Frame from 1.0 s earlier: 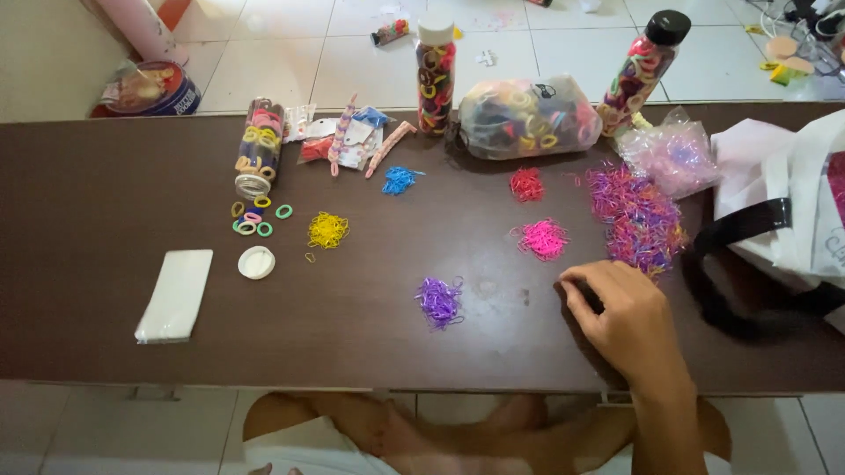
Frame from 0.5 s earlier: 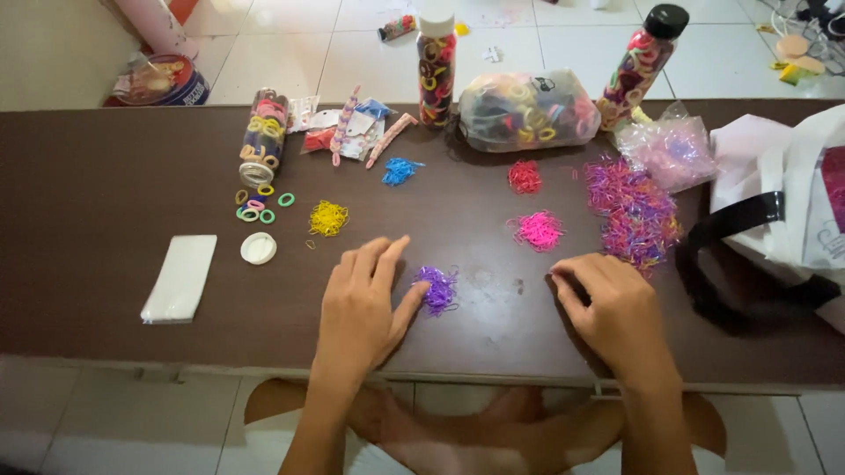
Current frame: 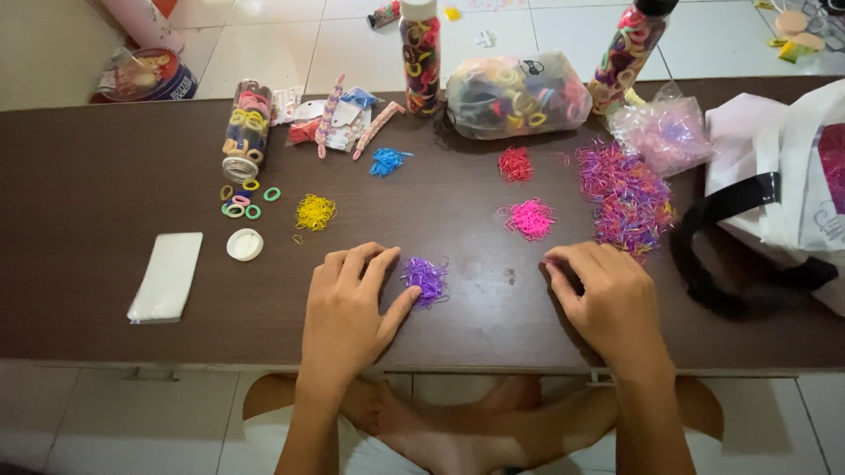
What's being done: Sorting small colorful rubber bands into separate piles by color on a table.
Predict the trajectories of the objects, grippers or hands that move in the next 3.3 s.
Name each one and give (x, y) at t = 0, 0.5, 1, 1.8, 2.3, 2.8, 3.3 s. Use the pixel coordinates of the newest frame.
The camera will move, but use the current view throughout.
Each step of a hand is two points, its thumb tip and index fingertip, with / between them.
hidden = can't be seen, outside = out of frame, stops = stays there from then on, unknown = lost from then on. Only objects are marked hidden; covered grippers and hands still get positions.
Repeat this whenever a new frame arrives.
left hand: (418, 287)/(396, 251) (417, 287)/(397, 252) (412, 286)/(395, 252) (491, 299)/(496, 270) (551, 282)/(557, 268) (552, 277)/(551, 270) (537, 263)/(539, 252)

